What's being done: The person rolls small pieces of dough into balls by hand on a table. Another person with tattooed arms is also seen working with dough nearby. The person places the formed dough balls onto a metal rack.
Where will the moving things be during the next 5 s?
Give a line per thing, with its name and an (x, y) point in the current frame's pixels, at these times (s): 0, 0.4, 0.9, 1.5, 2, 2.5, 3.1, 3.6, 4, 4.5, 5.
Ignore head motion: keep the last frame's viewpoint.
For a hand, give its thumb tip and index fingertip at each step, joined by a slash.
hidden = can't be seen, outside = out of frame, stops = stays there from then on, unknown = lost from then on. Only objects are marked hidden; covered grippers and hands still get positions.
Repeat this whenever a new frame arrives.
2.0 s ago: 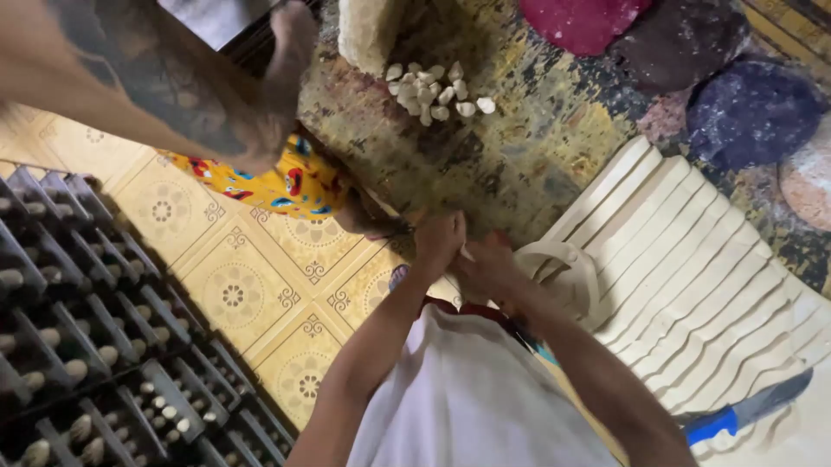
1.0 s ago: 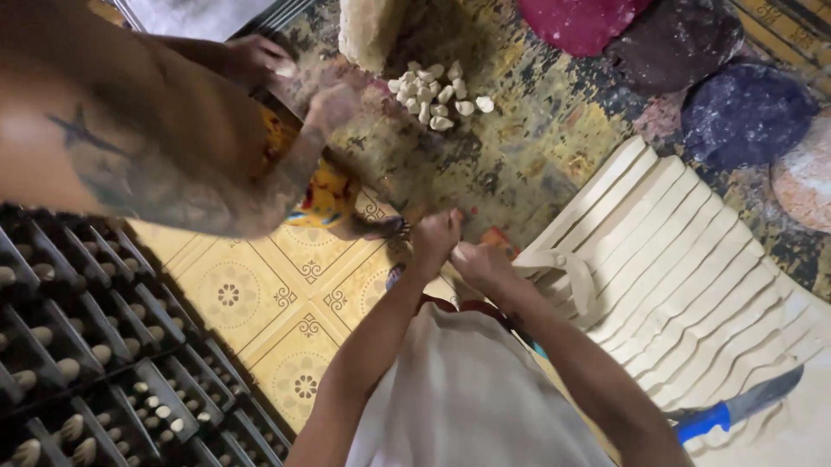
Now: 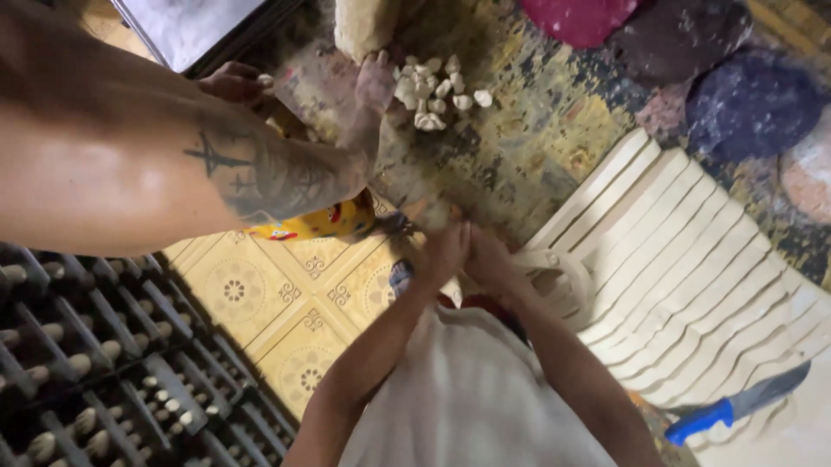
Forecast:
long white dough strip: (545, 263) (538, 270) (535, 265) (539, 272) (536, 276) (540, 273) (536, 276) (535, 266) (526, 267) (529, 266) (505, 244)
left hand: (469, 228)/(464, 243) (444, 184)/(434, 187) (461, 221)/(453, 238) (467, 242)/(466, 228) (448, 181)/(437, 175) (466, 221)/(454, 240) (469, 231)/(458, 243) (464, 204)/(454, 178) (458, 220)/(449, 239) (466, 242)/(466, 243) (457, 189)/(445, 169)
right hand: (463, 253)/(463, 246) (445, 256)/(449, 252) (475, 253)/(474, 249) (463, 262)/(464, 230) (449, 246)/(450, 244) (456, 256)/(465, 246) (458, 268)/(467, 238) (443, 254)/(455, 232) (461, 257)/(460, 254) (467, 260)/(468, 230) (467, 215)/(466, 229)

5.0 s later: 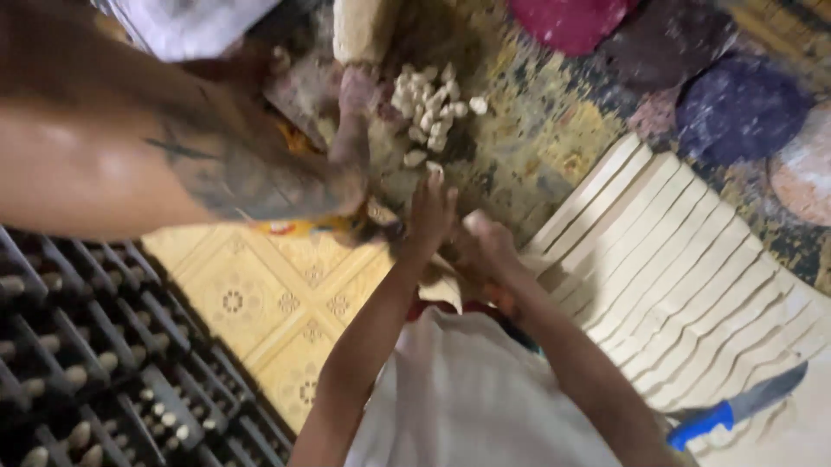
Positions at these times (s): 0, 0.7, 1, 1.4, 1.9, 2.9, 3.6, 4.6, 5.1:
long white dough strip: (500, 244) (477, 241) (490, 251) (488, 255) (471, 253) (474, 260) (496, 229) (472, 260) (473, 256)
left hand: (452, 190)/(440, 171) (458, 191)/(450, 205) (477, 239)/(475, 232) (463, 216)/(459, 233) (473, 245)/(475, 233) (466, 238)/(459, 246) (453, 189)/(455, 185) (473, 246)/(476, 237) (465, 219)/(458, 238)
right hand: (462, 215)/(462, 230) (464, 244)/(476, 244) (484, 245)/(473, 222) (475, 257)/(479, 256) (452, 261)/(456, 239) (458, 253)/(461, 246) (489, 230)/(486, 201) (460, 272)/(458, 242) (467, 263)/(473, 260)

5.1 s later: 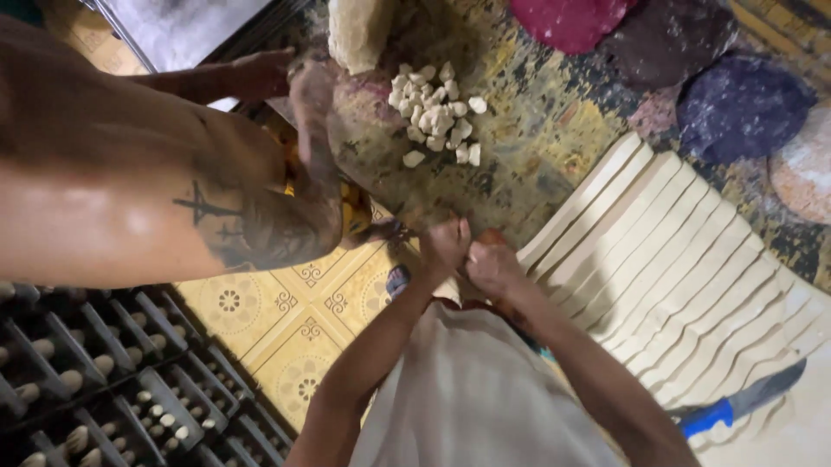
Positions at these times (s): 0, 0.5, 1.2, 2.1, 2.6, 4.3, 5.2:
long white dough strip: (474, 258) (474, 261) (482, 224) (472, 265) (458, 264) hidden hidden
long white dough strip: (582, 196) (582, 196) (582, 196) (582, 196) (582, 196) (591, 196) (432, 230)
left hand: (466, 221)/(458, 239) (477, 255)/(471, 252) (472, 173)/(464, 183) (469, 265)/(475, 249) (460, 234)/(449, 253) (637, 145)/(629, 133) (390, 223)/(382, 213)
right hand: (468, 266)/(474, 262) (479, 272)/(467, 245) (477, 239)/(487, 235) (472, 261)/(471, 261) (450, 273)/(462, 275) (603, 257)/(601, 243) (474, 264)/(485, 246)

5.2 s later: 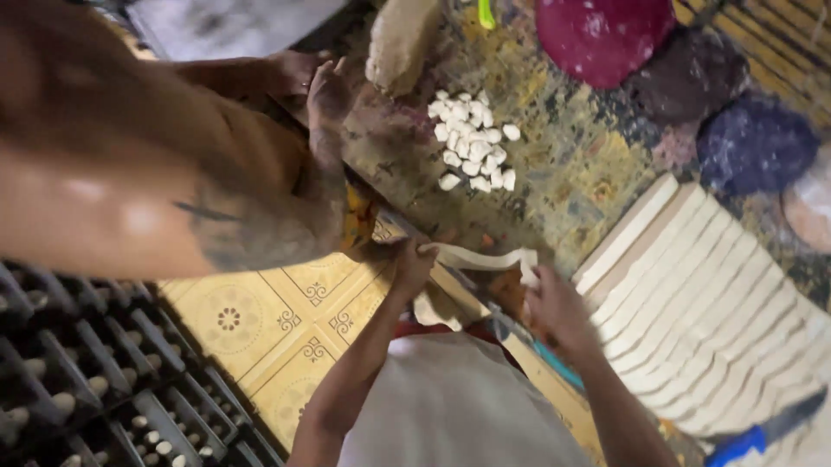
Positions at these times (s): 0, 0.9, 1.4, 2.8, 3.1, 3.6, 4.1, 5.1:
long white dough strip: (500, 261) (558, 250) (559, 246) (562, 253) (562, 254) (563, 254) (567, 268) (560, 252)
left hand: (439, 252)/(428, 241) (468, 246)/(461, 255) (467, 263)/(467, 258) (465, 209)/(454, 213) (484, 249)/(479, 248) (467, 227)/(460, 243) (483, 247)/(479, 252) (483, 235)/(472, 254)
right hand: (529, 293)/(537, 275) (464, 278)/(473, 276) (467, 281)/(463, 251) (460, 281)/(465, 268) (475, 276)/(474, 245) (473, 283)/(477, 275) (481, 281)/(482, 253) (480, 273)/(484, 266)

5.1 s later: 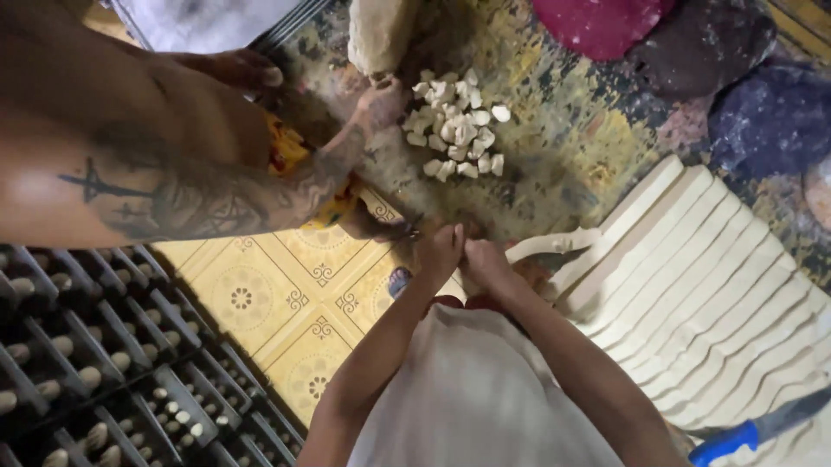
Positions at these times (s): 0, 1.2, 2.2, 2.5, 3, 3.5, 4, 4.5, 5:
long white dough strip: (532, 245) (531, 254) (525, 252) (522, 249) (524, 254) (499, 248) (515, 265) (485, 254) (477, 265)
left hand: (460, 224)/(451, 242) (456, 197)/(441, 175) (455, 237)/(461, 231) (466, 214)/(456, 228) (461, 233)/(465, 235) (468, 194)/(456, 181) (469, 225)/(459, 240) (472, 233)/(471, 223) (470, 202)/(463, 220)
right hand: (461, 261)/(466, 254) (457, 234)/(464, 219) (454, 255)/(461, 233) (455, 247)/(457, 237) (469, 255)/(464, 228) (473, 222)/(478, 223) (465, 258)/(471, 256) (472, 241)/(466, 218) (468, 265)/(472, 267)

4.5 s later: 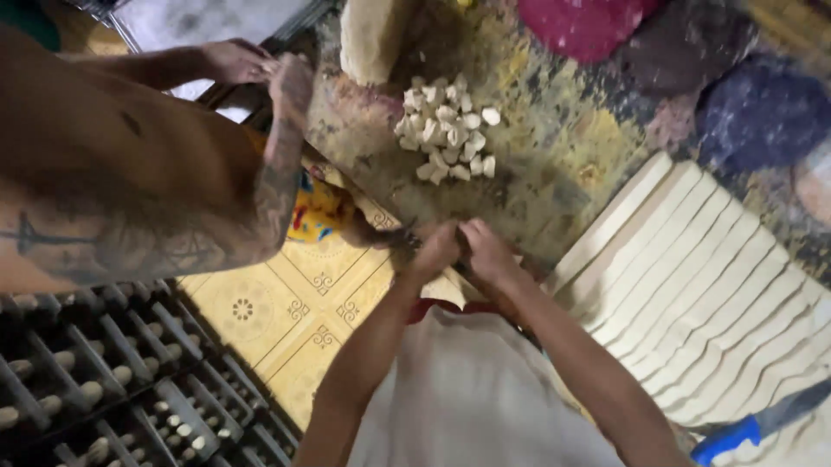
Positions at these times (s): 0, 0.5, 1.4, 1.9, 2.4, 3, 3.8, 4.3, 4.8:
long white dough strip: (478, 253) (469, 263) (449, 269) (477, 258) (449, 267) (481, 260) (478, 265) (454, 277) (479, 275)
left hand: (465, 233)/(464, 222) (461, 202)/(455, 220) (450, 198)/(445, 191) (471, 234)/(469, 242) (462, 194)/(454, 187) (477, 231)/(469, 250) (476, 240)/(472, 258) (465, 206)/(455, 214) (474, 254)/(474, 265)
right hand: (464, 240)/(458, 218) (460, 263)/(464, 265) (443, 270)/(445, 263) (465, 264)/(468, 240) (434, 269)/(447, 259) (462, 257)/(473, 261) (479, 275)/(474, 246) (454, 280)/(454, 279) (479, 287)/(478, 258)

